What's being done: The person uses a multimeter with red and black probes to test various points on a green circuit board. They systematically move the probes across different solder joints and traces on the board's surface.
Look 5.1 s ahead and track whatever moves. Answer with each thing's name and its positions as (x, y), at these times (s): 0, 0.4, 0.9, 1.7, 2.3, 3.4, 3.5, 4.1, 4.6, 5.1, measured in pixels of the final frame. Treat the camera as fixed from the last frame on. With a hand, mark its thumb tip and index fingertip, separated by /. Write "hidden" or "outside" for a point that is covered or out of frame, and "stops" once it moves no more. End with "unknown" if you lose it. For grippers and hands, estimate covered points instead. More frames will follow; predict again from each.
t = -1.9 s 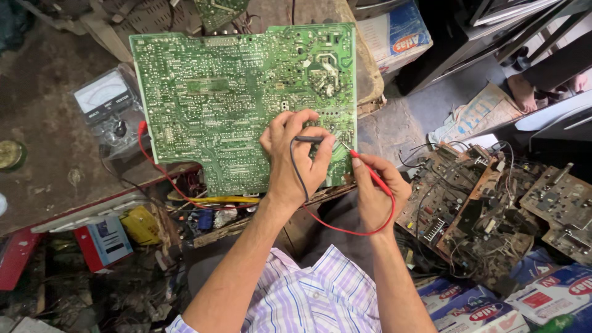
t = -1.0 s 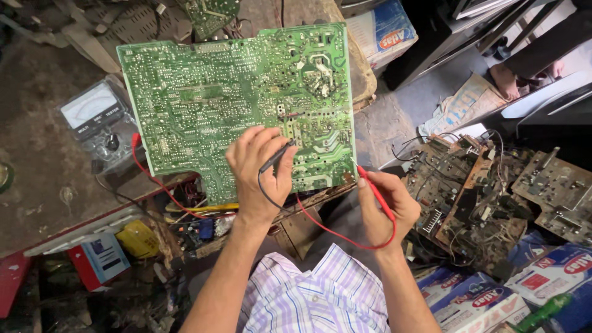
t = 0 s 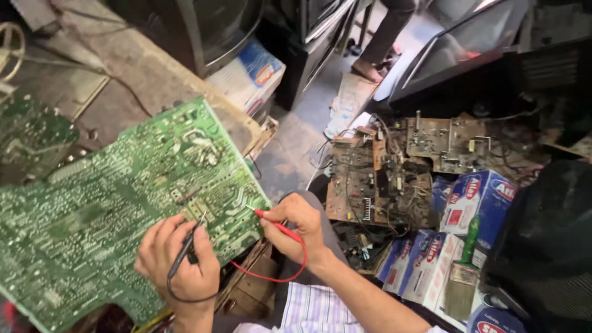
red multimeter probe: (278, 227) (278, 234) (275, 230) (275, 234) (272, 228) (272, 233) (271, 231) (300, 292) (204, 290) (212, 266)
black multimeter probe: (186, 247) (194, 241) (198, 232) (195, 244) (210, 255) (218, 259) (219, 258) (253, 299) (311, 253) (285, 245)
left hand: (201, 225)/(191, 223) (208, 222)/(200, 218) (211, 217)/(201, 212) (208, 227)/(195, 222) (224, 242)/(211, 236) (227, 247)/(215, 239) (230, 246)/(218, 237) (255, 305)/(237, 282) (219, 277)/(205, 272) (223, 251)/(212, 258)
right hand: (265, 225)/(266, 221) (267, 231)/(267, 229) (263, 223)/(266, 221) (262, 229)/(265, 225) (262, 227)/(265, 221) (261, 231)/(264, 226) (260, 229)/(263, 224) (267, 281)/(265, 275) (290, 264)/(292, 243) (272, 239)/(272, 231)

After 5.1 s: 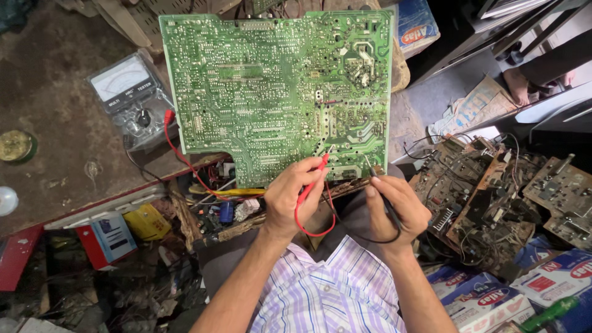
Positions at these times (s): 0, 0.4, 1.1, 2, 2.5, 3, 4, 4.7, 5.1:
large green circuit board: (279, 94) (279, 94) (279, 94) (279, 109) stops
red multimeter probe: (313, 179) (314, 179) (315, 182) (250, 202) (263, 205) stops
black multimeter probe: (384, 197) (372, 183) (359, 189) (415, 184) (423, 178) (390, 204) (356, 184) (352, 191) (353, 176)
left hand: (326, 172)/(317, 172) (326, 175)/(317, 175) (327, 178)/(318, 178) (263, 199)/(253, 195) (278, 202)/(269, 198) stops
right hand: (372, 185)/(378, 178) (363, 172)/(370, 168) (351, 177)/(355, 171) (396, 172)/(405, 166) (405, 163)/(414, 156) (403, 221)/(392, 201) (342, 184)/(348, 179) (341, 186)/(346, 180) (339, 168)/(342, 161)

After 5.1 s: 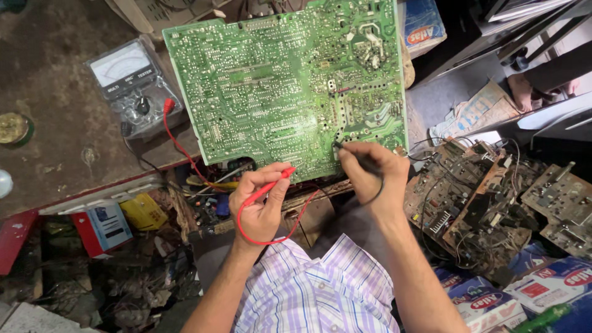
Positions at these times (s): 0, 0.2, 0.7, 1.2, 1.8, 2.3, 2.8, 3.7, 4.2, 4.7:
red multimeter probe: (271, 185) (270, 184) (270, 184) (269, 185) (271, 184) (272, 183) (271, 180) (272, 184) (274, 184) (312, 169)
black multimeter probe: (359, 158) (402, 157) (396, 199) (367, 159) (378, 185) (354, 165) (357, 187) (363, 183) (373, 179) (402, 169)
left hand: (285, 182)/(278, 177) (284, 181)/(276, 177) (283, 182)/(276, 177) (283, 180)/(276, 177) (286, 180)/(279, 176) (286, 179)/(277, 176) (282, 179)/(275, 174) (285, 181)/(276, 177) (287, 180)/(278, 176) (330, 165)/(323, 157)
right hand: (345, 150)/(348, 144) (382, 145)/(388, 138) (384, 184)/(390, 181) (354, 157)/(356, 146) (367, 175)/(374, 165) (343, 157)/(347, 148) (352, 186)/(354, 177) (361, 182)/(359, 175) (364, 166)/(371, 161) (394, 164)/(399, 154)

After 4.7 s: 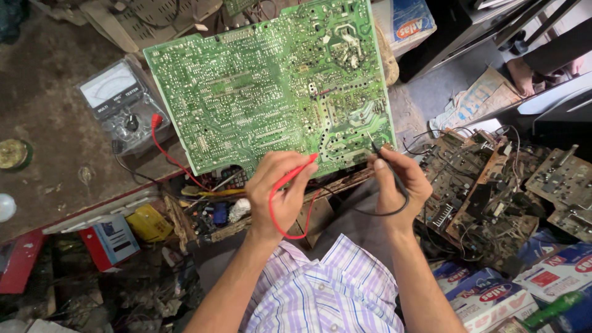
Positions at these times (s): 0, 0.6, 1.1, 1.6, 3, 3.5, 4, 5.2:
red multimeter probe: (294, 172) (320, 163) (320, 162) (316, 166) (328, 130) (327, 129) (327, 128) (314, 132)
black multimeter probe: (388, 166) (377, 158) (376, 158) (371, 161) (370, 165) (371, 164) (366, 163) (383, 160)
left hand: (312, 167)/(304, 159) (332, 158)/(325, 158) (329, 159)/(323, 159) (327, 159)/(322, 159) (346, 132)/(338, 127) (346, 131)/(339, 125) (346, 132)/(340, 125) (333, 132)/(329, 132)
right hand: (380, 162)/(385, 152) (369, 153)/(377, 145) (368, 155)/(375, 146) (361, 159)/(367, 149) (362, 164)/(368, 156) (361, 164)/(369, 154) (356, 161)/(362, 151) (374, 157)/(380, 144)

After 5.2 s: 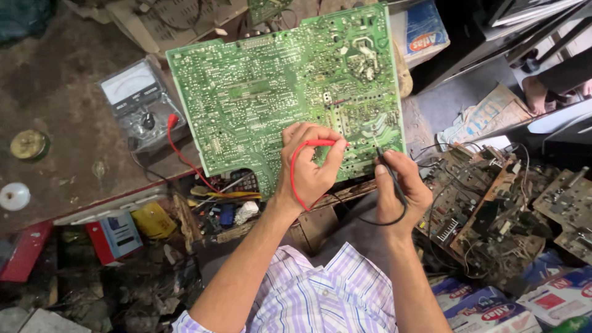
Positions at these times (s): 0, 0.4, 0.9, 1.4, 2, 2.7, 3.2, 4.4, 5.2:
large green circuit board: (290, 100) (290, 100) (290, 100) (290, 100) (290, 100) (270, 106) (271, 103) (285, 105) (285, 105)
red multimeter probe: (323, 142) (321, 145) (322, 145) (323, 147) (320, 147) (209, 163) (232, 162) (288, 124) (286, 125)
black multimeter probe: (389, 172) (391, 174) (388, 176) (383, 178) (379, 178) (380, 176) (371, 195) (358, 162) (349, 152)
left hand: (342, 144)/(338, 143) (340, 145)/(335, 143) (340, 146)/(337, 145) (340, 148)/(335, 148) (338, 148)/(334, 148) (225, 154)/(222, 147) (253, 159)/(244, 146) (304, 120)/(301, 111) (301, 120)/(297, 110)
right hand: (381, 169)/(387, 156) (383, 169)/(388, 160) (379, 167)/(384, 162) (371, 170)/(377, 163) (368, 171)/(374, 163) (371, 170)/(378, 162) (364, 191)/(370, 181) (344, 151)/(354, 145) (335, 140)/(343, 139)

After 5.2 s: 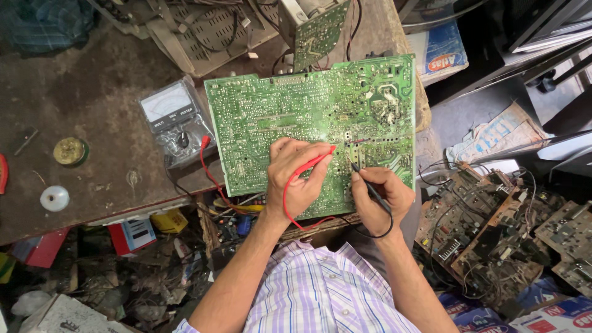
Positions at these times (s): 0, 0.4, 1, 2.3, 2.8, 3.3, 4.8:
left hand: (329, 157)/(327, 149) (328, 157)/(326, 150) (328, 157)/(327, 150) (330, 158)/(327, 150) (329, 158)/(327, 150) (329, 156)/(325, 150) (320, 162)/(314, 149)

